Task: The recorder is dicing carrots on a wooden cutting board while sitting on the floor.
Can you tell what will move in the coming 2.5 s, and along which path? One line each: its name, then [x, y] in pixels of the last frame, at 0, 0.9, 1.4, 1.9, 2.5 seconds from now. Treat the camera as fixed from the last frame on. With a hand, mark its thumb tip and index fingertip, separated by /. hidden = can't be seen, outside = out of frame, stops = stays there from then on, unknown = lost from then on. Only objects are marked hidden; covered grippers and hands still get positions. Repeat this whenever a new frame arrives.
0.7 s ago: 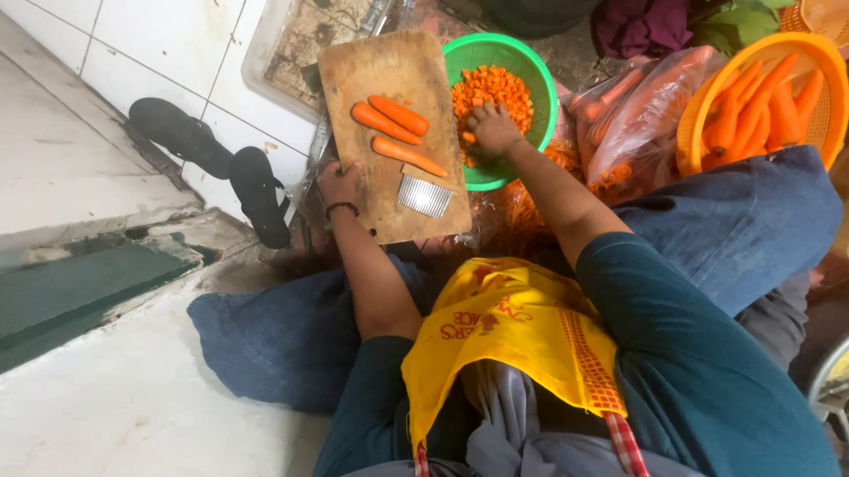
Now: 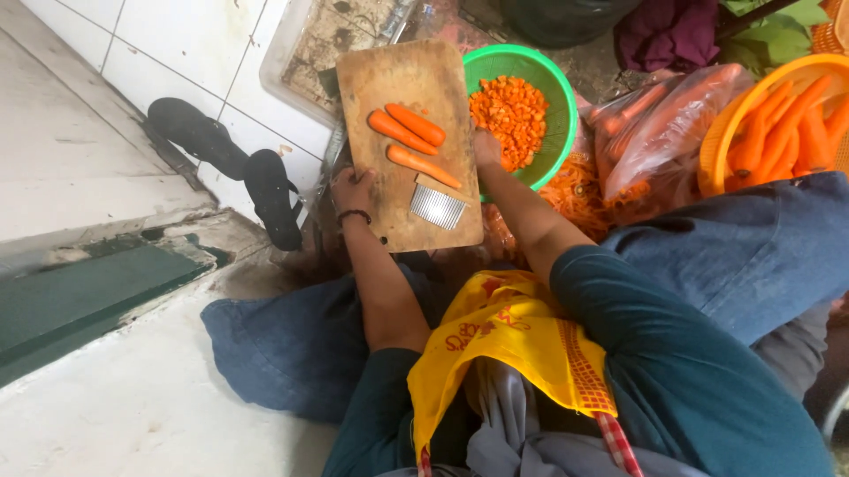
right hand: [468, 120]/[472, 137] [410, 97]/[414, 78] [492, 154]/[496, 114] [471, 158]/[478, 134] [525, 114]/[521, 101]

